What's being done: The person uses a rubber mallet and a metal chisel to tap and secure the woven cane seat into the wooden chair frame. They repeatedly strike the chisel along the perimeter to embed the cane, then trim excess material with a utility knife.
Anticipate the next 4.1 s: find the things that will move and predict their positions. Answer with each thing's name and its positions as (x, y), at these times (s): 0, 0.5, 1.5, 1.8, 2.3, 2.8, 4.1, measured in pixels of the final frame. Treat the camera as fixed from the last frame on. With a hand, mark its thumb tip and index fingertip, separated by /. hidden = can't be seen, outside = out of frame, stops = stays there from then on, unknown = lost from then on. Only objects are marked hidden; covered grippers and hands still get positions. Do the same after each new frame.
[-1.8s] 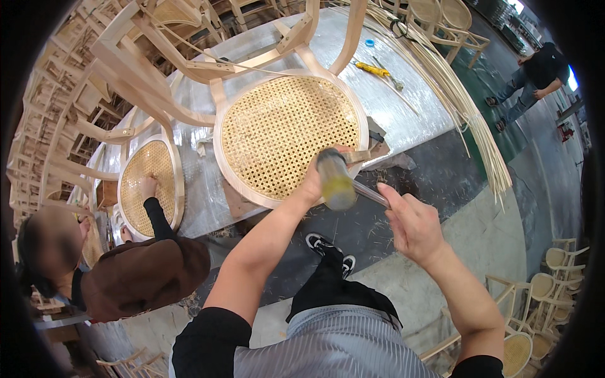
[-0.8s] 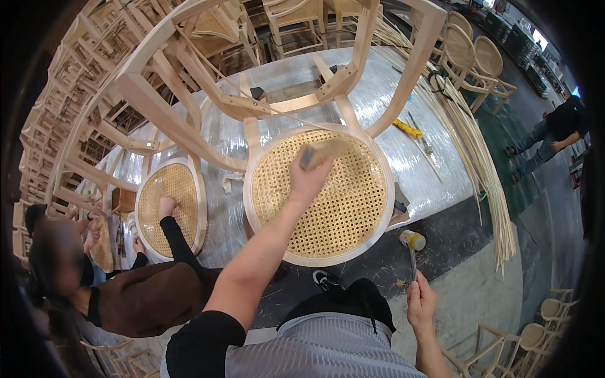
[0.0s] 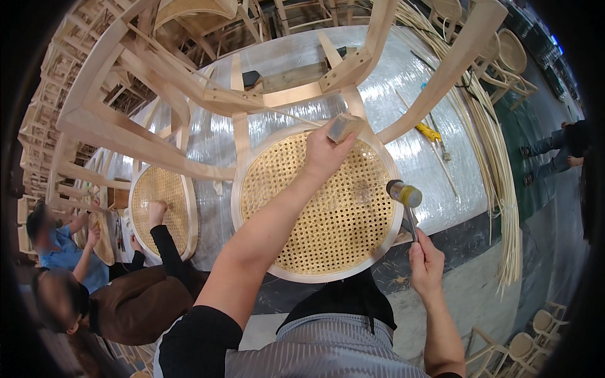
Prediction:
mallet with yellow and black head: (408, 208) (402, 186) (369, 109) (374, 101) (364, 106) (369, 124) (384, 120)
wooden tapping block: (344, 128) (344, 126) (352, 126) (351, 127) (349, 132) (348, 130) (360, 142)
left hand: (356, 136)/(352, 118) (354, 132)/(349, 118) (360, 134)/(356, 125) (361, 135)/(357, 127) (361, 139)/(357, 131) (364, 138)/(359, 132) (370, 147)/(365, 139)
right hand: (414, 246)/(414, 230) (414, 226)/(413, 207) (407, 159)/(402, 131) (411, 164)/(406, 130) (404, 165)/(397, 128) (409, 167)/(403, 139) (422, 173)/(416, 142)

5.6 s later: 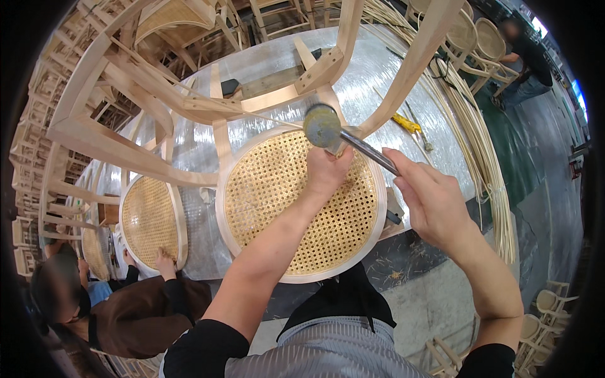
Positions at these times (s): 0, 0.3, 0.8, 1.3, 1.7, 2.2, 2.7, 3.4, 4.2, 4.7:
mallet with yellow and black head: (348, 138) (373, 127) (386, 149) (375, 172) (437, 204) (451, 157) (445, 146) stops
wooden tapping block: (342, 145) (345, 139) (347, 148) (352, 141) (390, 191) (405, 174) (417, 185) (385, 187) (285, 93) (280, 99)
thin rattan spline strip: (222, 107) (222, 107) (222, 107) (222, 107) (222, 107) hidden hidden (210, 139) (207, 146) (195, 145)
left hand: (352, 145)/(347, 137) (356, 145)/(351, 136) (360, 151)/(354, 140) (365, 150)/(359, 136) (396, 192)/(379, 175) (408, 169)/(399, 155) (329, 163)/(326, 150) (274, 134)/(276, 131) (282, 137)/(274, 136) (282, 135)/(273, 133)
right hand: (400, 183)/(389, 150) (412, 174)/(404, 146) (418, 187)/(411, 156) (406, 209)/(403, 190) (433, 232)/(437, 222) (437, 186)/(442, 172) (409, 206)/(412, 177) (376, 200)/(379, 179) (273, 86)/(296, 64) (265, 92)/(287, 72)

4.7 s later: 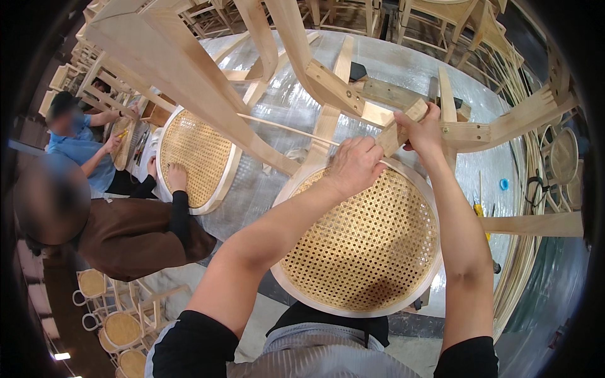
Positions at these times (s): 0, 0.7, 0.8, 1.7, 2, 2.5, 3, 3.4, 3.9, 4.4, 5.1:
wooden tapping block: (402, 127) (395, 117) (410, 108) (441, 129) (447, 128) (448, 130) (454, 135) (454, 133) (395, 117) (387, 127) (393, 134)
thin rattan spline strip: (301, 132) (314, 143) (314, 137) (316, 142) (317, 143) (316, 143) (319, 143) (322, 144) (329, 137) (333, 137) (323, 157)
left hand: (384, 166)/(378, 159) (385, 168)/(383, 161) (386, 166)/(383, 160) (384, 163)/(381, 161) (384, 162)/(380, 162) (384, 162)/(380, 162) (384, 162)/(380, 162) (385, 162)/(380, 159) (385, 166)/(383, 161) (386, 166)/(385, 161) (372, 162)/(366, 160)
right hand: (395, 111)/(424, 104) (388, 106)/(416, 84) (400, 96)/(432, 79) (439, 112)/(468, 106) (443, 112)/(473, 105) (446, 114)/(476, 108) (451, 119)/(481, 113) (449, 117)/(480, 107) (388, 109)/(415, 88) (377, 133)/(394, 111) (424, 211)/(429, 198)

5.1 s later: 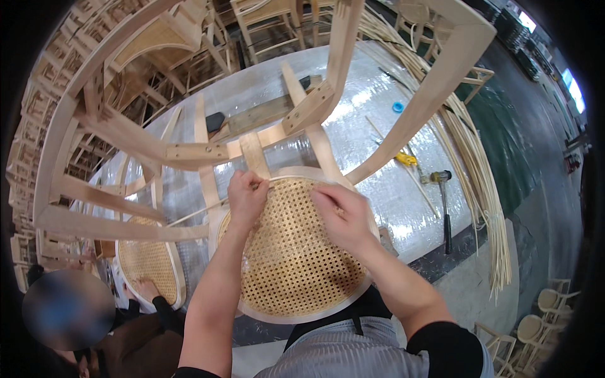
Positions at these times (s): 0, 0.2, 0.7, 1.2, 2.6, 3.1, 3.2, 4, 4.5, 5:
yellow utility knife: (405, 158) (405, 158) (355, 175) (297, 196) (287, 197) stops
thin rattan spline strip: (208, 209) (215, 201) (217, 199) (208, 203) stops
left hand: (267, 181)/(261, 183) (276, 177)/(269, 179) (280, 178)/(274, 180) stops
right hand: (320, 192)/(319, 178) (414, 172)/(414, 165) (422, 161)/(423, 152) (301, 209)/(305, 191) (294, 207)/(294, 188) stops

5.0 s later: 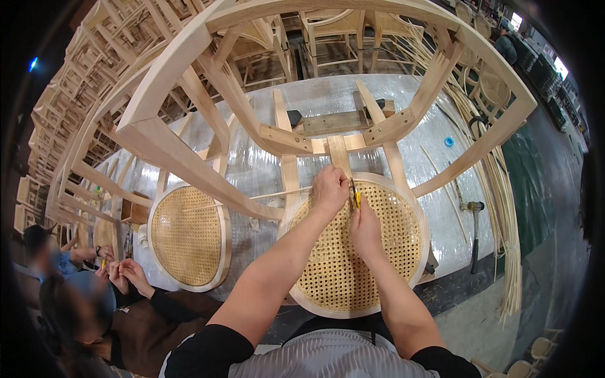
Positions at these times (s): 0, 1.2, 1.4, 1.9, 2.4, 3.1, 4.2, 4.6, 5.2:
wooden tapping block: (338, 155) (339, 152) (334, 132) (495, 272) (521, 287) (438, 189) (445, 194) stops
yellow utility knife: (356, 198) (401, 251) (420, 282) (483, 283) (541, 283) (456, 184) (458, 176) stops
thin rattan spline strip: (270, 195) (280, 186) (310, 197) (423, 239) hidden hidden hidden hidden hidden
left hand: (347, 180)/(344, 182) (353, 178)/(332, 149) (343, 162)/(326, 130) (467, 292)/(494, 265) (511, 291)/(516, 281) (435, 273)/(439, 256) (385, 204)/(374, 185) (346, 206)/(343, 190) (358, 202)/(357, 177)
right hand: (358, 210)/(361, 194) (401, 264)/(406, 247) (417, 291)/(422, 277) (495, 270)/(487, 265) (533, 279)/(532, 278) (452, 183)/(455, 183) (402, 193)/(398, 187) (365, 182)/(357, 174) (365, 186)/(367, 180)

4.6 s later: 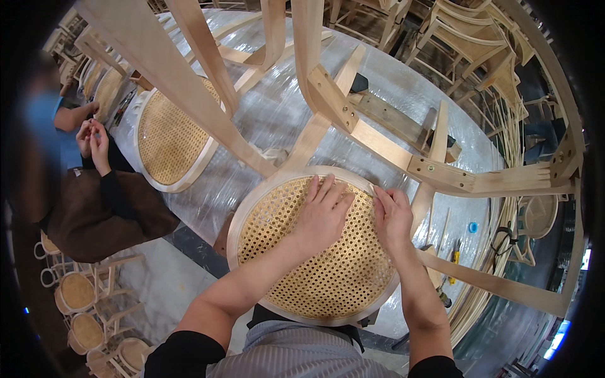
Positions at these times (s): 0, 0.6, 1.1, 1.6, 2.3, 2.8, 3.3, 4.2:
left hand: (342, 210)/(352, 192) (356, 214)/(375, 191) (374, 235)/(378, 202) (377, 232)/(376, 199) (372, 235)/(371, 204) (370, 236)/(370, 204) (370, 239)/(373, 206) (352, 220)/(371, 193)
right hand: (378, 201)/(377, 187) (375, 204)/(381, 200) (379, 212)/(385, 208) (380, 213)/(386, 208) (380, 212)/(387, 211) (386, 211)/(390, 209) (385, 210)/(388, 208) (411, 312)/(414, 308)

